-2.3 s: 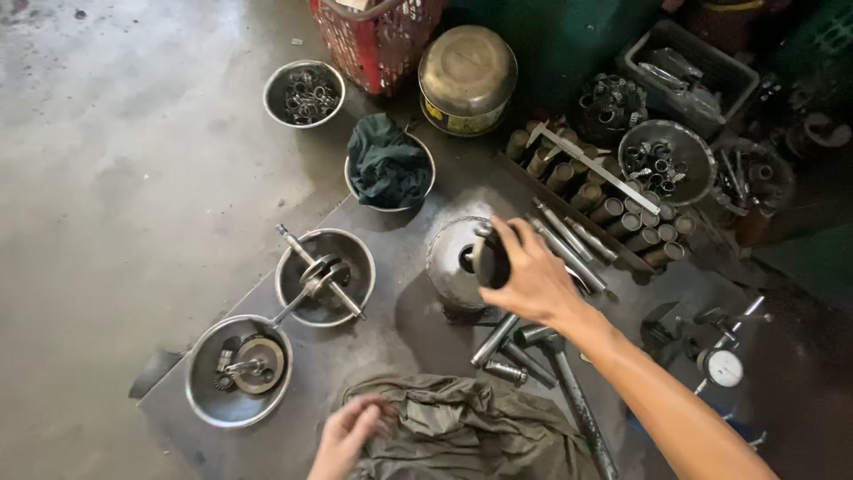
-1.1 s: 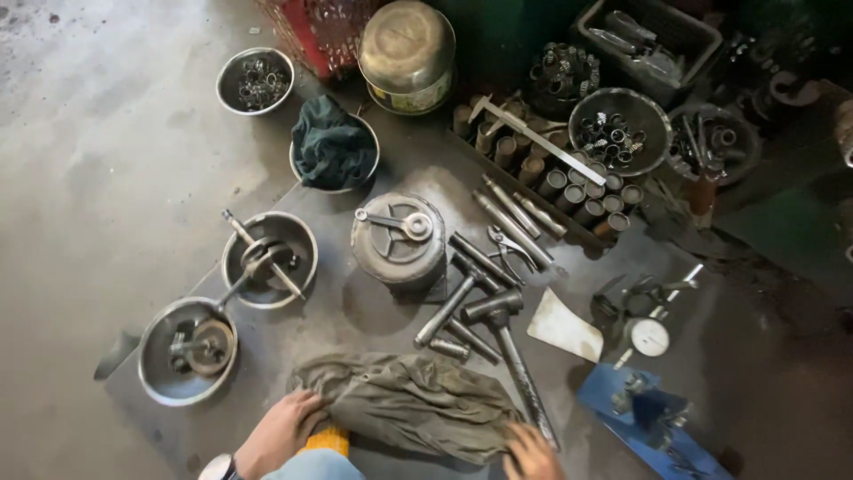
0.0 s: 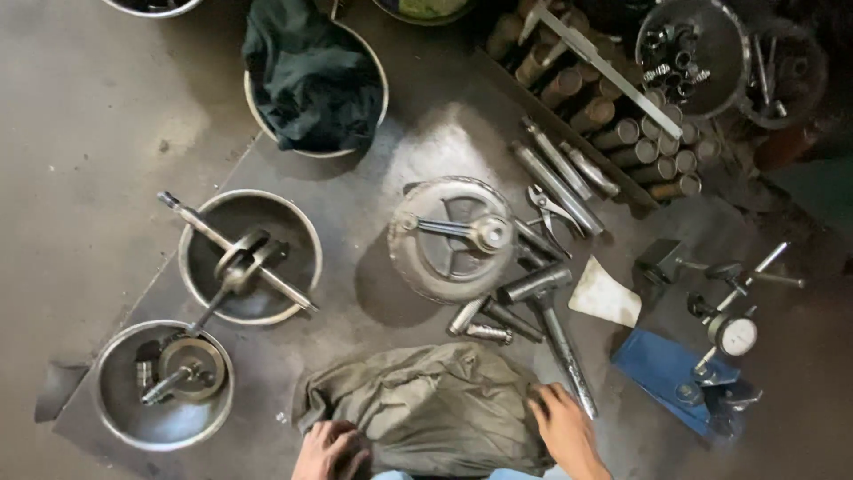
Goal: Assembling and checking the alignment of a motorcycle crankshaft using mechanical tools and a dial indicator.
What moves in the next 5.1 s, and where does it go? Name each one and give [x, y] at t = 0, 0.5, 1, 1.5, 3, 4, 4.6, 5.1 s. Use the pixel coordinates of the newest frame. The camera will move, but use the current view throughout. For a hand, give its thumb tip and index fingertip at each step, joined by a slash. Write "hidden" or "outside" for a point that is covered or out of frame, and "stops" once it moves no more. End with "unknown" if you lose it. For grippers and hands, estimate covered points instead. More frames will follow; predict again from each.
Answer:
crankshaft half with connecting rod: [457, 235] [457, 235] [457, 235] [457, 235] [482, 219] [482, 230] [482, 230] [490, 235]
large metal hammer: [552, 324] [552, 324] [552, 324] [552, 324] [582, 314] [821, 265] [582, 338] [559, 323]
olive-grey cloth: [424, 408] [434, 406] [433, 415] [449, 402] stops
left hand: [363, 454]/[358, 432] [390, 418]/[379, 385] [315, 365]/[315, 359] [412, 328]/[407, 309] [485, 273]/[466, 178] [492, 284]/[465, 191] [490, 284]/[470, 192] [497, 285]/[477, 192]
right hand: [535, 398]/[538, 384] [532, 375]/[533, 368] [490, 358]/[491, 345] [473, 355]/[472, 343] [574, 324]/[570, 320] [695, 324]/[639, 300] [573, 340]/[582, 341] [559, 333]/[569, 322]

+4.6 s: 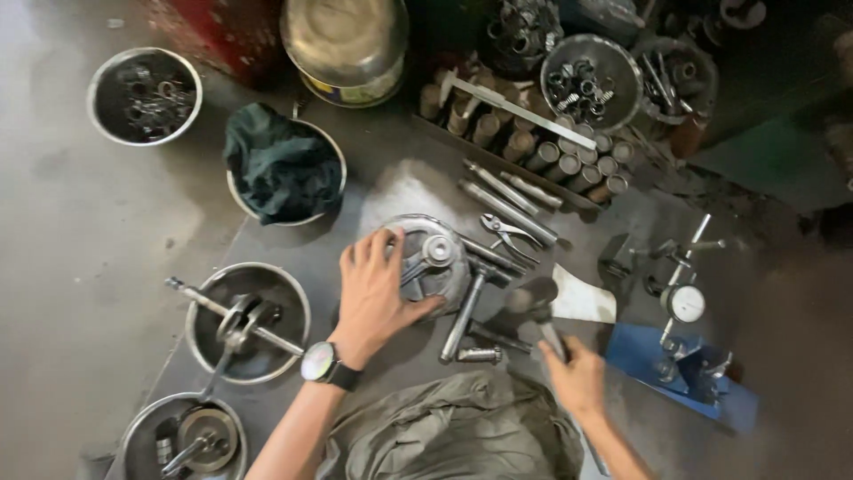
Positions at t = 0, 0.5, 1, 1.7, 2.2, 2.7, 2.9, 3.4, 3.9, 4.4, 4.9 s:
crankshaft half with connecting rod: [422, 260] [434, 258] [424, 265] [535, 259] [484, 261] [470, 263] [469, 271] [460, 263] [523, 286] [603, 301] [569, 295]
crankshaft half with pin hole: [207, 440] [207, 440] [207, 440] [207, 440] [207, 440] [207, 440] [208, 433] [211, 418] [296, 348] [429, 261] [421, 264]
large metal hammer: [550, 337] [532, 330] [536, 337] stops
left hand: [438, 302]/[402, 232] [445, 303]/[407, 231] [366, 312]/[331, 275] [376, 326]/[366, 300] [404, 338]/[392, 307] [390, 397]/[387, 382] [235, 382]/[235, 382] [210, 406]/[210, 409] [314, 361]/[302, 351] [422, 281]/[422, 258] [402, 307]/[375, 243]
right hand: [543, 342]/[554, 341] [535, 339]/[542, 327] [444, 310]/[393, 237] [611, 231]/[529, 196] [532, 250]/[496, 213] [524, 231]/[475, 205] [486, 244]/[440, 223] [479, 222]/[447, 221] [590, 264]/[517, 225] [677, 296]/[572, 243] [629, 281]/[540, 241]

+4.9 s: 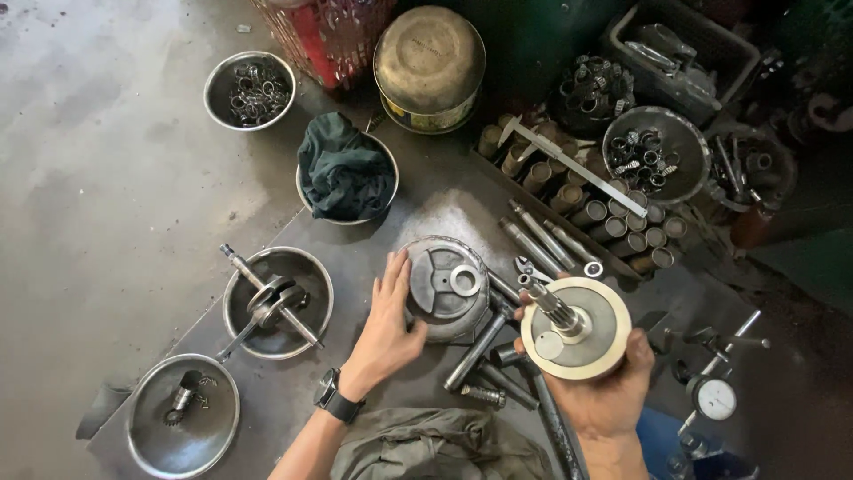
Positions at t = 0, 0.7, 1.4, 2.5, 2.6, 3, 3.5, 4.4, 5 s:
crankshaft half with connecting rod: [576, 328] [468, 403] [391, 375] [453, 272] [454, 273] [453, 279] [454, 285] stops
left hand: [419, 321]/[407, 257] [440, 366]/[433, 329] [365, 340]/[378, 377] [429, 248]/[413, 279] [428, 245]/[413, 274] [428, 256]/[416, 295] [433, 266]/[412, 294] [438, 275]/[420, 291] [438, 279]/[417, 294]
right hand: [639, 328]/[560, 280] [496, 354]/[444, 376] [481, 284]/[502, 263] [441, 335]/[490, 257] [434, 332]/[485, 257] [440, 324]/[484, 261] [441, 326]/[482, 265] [443, 332]/[475, 266] [447, 330]/[481, 270]

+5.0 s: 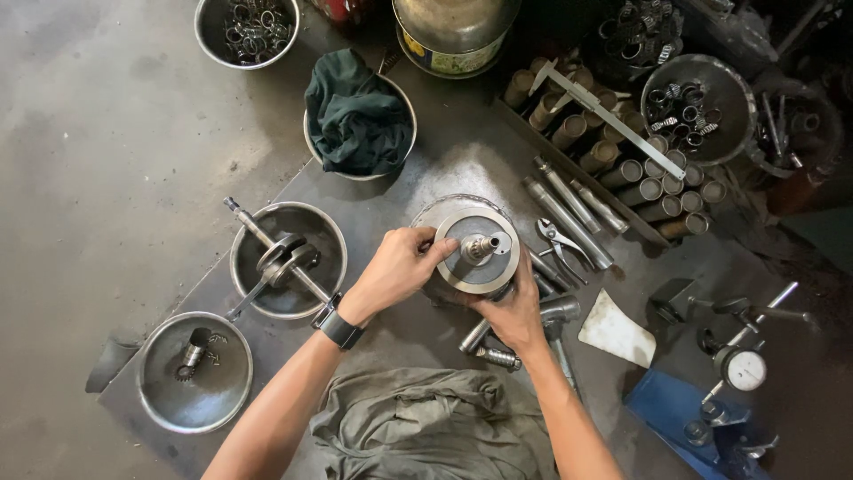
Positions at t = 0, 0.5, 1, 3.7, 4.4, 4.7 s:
crankshaft half with connecting rod: [476, 251] [472, 251] [474, 250] [476, 300] [481, 261] [470, 242]
left hand: [453, 241]/[429, 256] [449, 241]/[429, 256] [452, 242]/[430, 254] [453, 292]/[443, 274] [461, 252]/[437, 262] [450, 238]/[428, 254]
right hand: [459, 297]/[500, 234] [462, 296]/[497, 236] [461, 296]/[499, 236] [492, 344]/[504, 315] [465, 300]/[515, 233] [474, 282]/[496, 209]

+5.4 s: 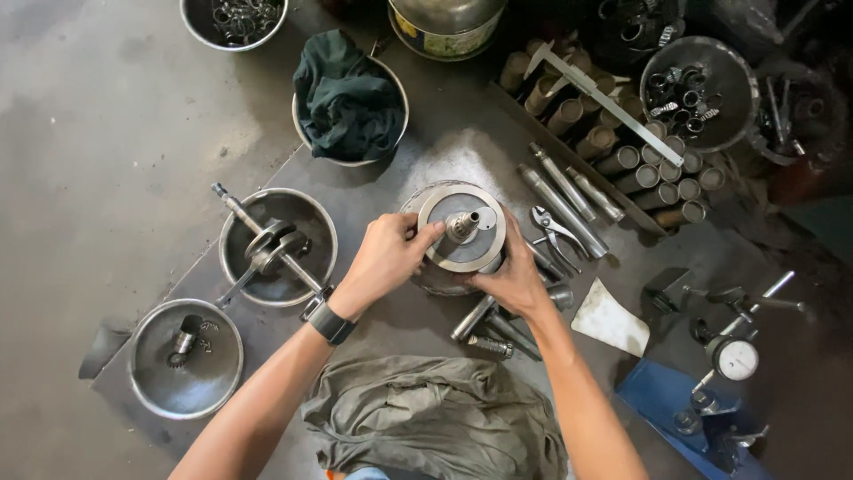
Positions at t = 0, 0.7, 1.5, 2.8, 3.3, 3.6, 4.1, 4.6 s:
steel drift punch: [514, 336] [514, 336] hidden [503, 333] [593, 292] [524, 233] [506, 223] [515, 215]
right hand: [463, 279]/[489, 202] [457, 281]/[488, 200] [450, 281]/[488, 210] [524, 349]/[522, 332] [589, 304]/[582, 281] [508, 243]/[522, 215] [490, 237]/[506, 210] [494, 229]/[509, 207]

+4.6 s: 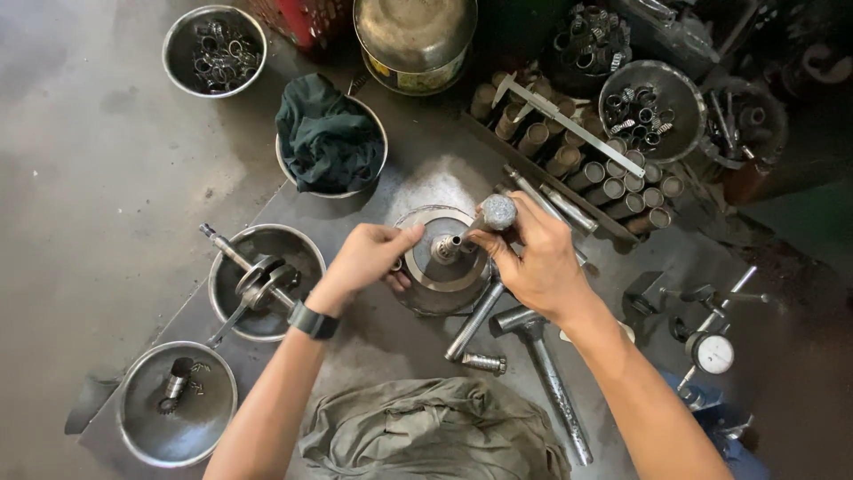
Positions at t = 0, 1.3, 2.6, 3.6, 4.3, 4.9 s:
large metal hammer: [542, 365] [542, 365] [713, 241] [572, 387] [617, 316] [648, 322]
steel drift punch: [490, 219] [482, 225] [474, 220] [472, 216] [477, 229] [481, 235]
left hand: [418, 228]/[416, 256] [477, 247]/[478, 227] [479, 241]/[476, 216] [487, 248]/[478, 234] [484, 253]/[475, 234] [472, 255]/[472, 228]
right hand: [473, 234]/[485, 213] [469, 243]/[485, 216] [708, 289]/[679, 292] [576, 402]/[560, 420] [635, 337]/[583, 345] [816, 346]/[819, 317]

